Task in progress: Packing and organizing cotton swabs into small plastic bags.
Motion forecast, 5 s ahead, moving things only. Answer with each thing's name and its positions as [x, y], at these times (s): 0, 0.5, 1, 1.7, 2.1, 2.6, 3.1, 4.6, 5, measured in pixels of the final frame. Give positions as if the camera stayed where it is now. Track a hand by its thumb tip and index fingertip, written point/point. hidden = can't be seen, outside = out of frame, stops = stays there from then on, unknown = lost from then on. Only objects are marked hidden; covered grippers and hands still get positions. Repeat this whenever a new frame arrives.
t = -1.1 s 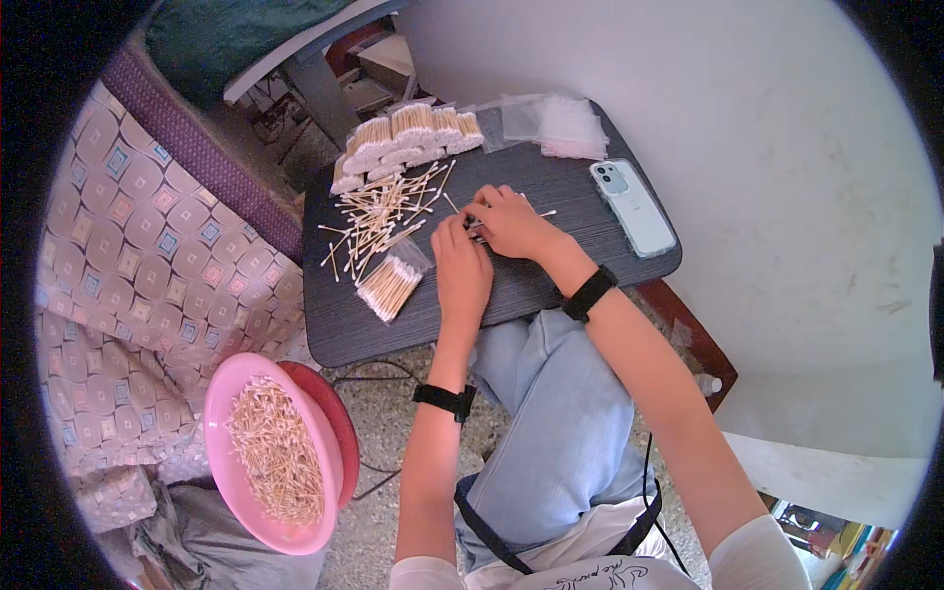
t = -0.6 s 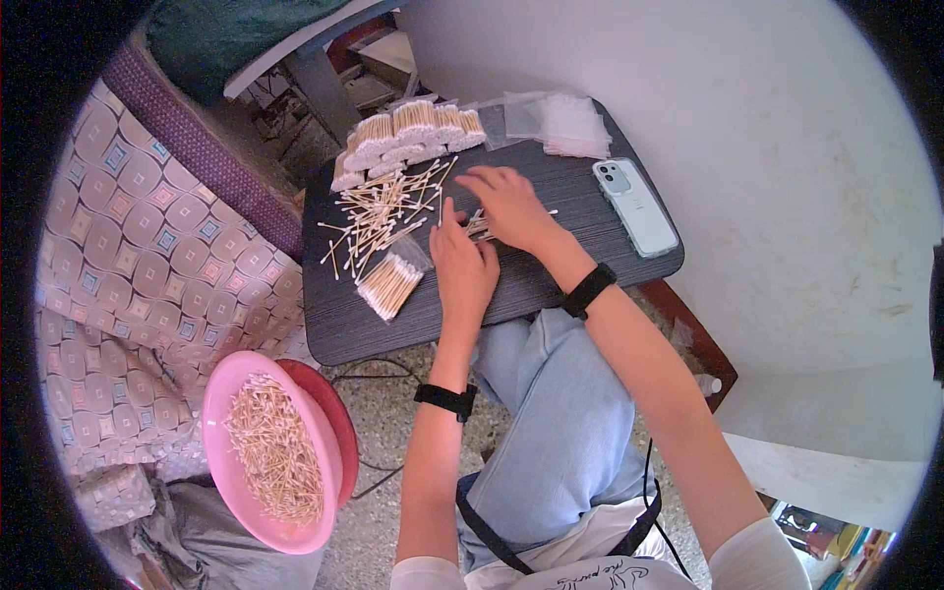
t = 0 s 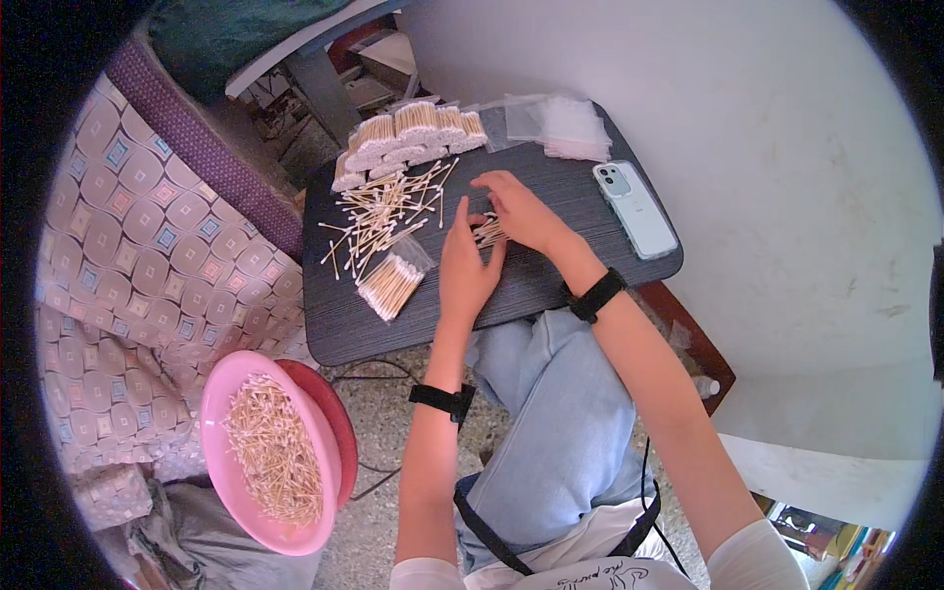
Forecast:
left hand: [499, 240]/[471, 205] [491, 236]/[485, 216] [483, 240]/[482, 223] [481, 236]/[482, 222] [481, 234]/[478, 225] [479, 234]/[479, 223] [474, 235]/[476, 219] [494, 237]/[482, 209] [496, 233]/[481, 205]
right hand: [487, 208]/[470, 185] [502, 220]/[491, 219] [519, 214]/[510, 213] [493, 230]/[494, 218] [494, 234]/[494, 223] [497, 230]/[494, 217] [494, 225]/[494, 217] [503, 209]/[490, 202] [504, 229]/[494, 204]

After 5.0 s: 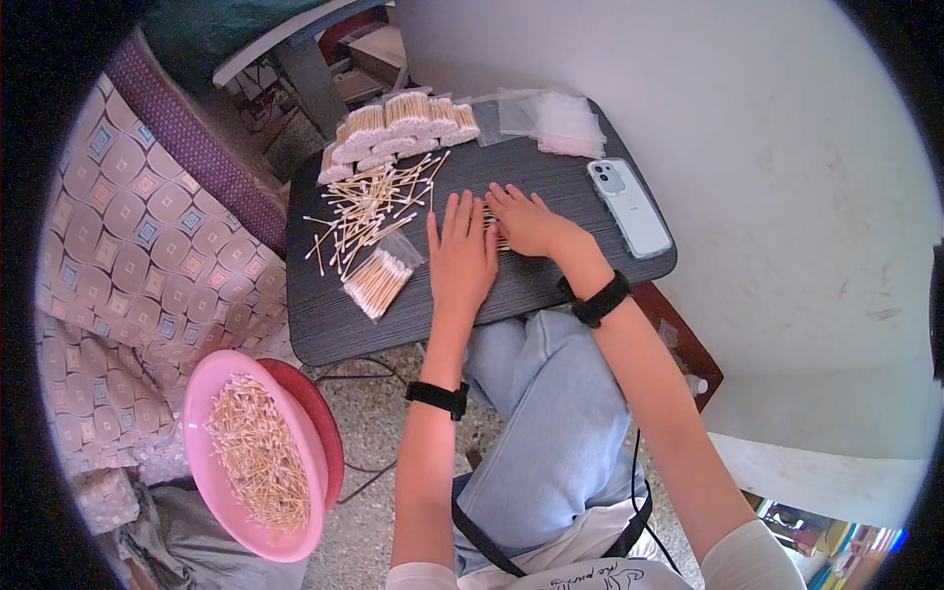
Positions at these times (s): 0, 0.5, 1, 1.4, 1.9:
right hand: [500, 223]/[489, 198] [500, 202]/[494, 196] [502, 193]/[496, 190] [502, 218]/[493, 189] [508, 235]/[489, 196]

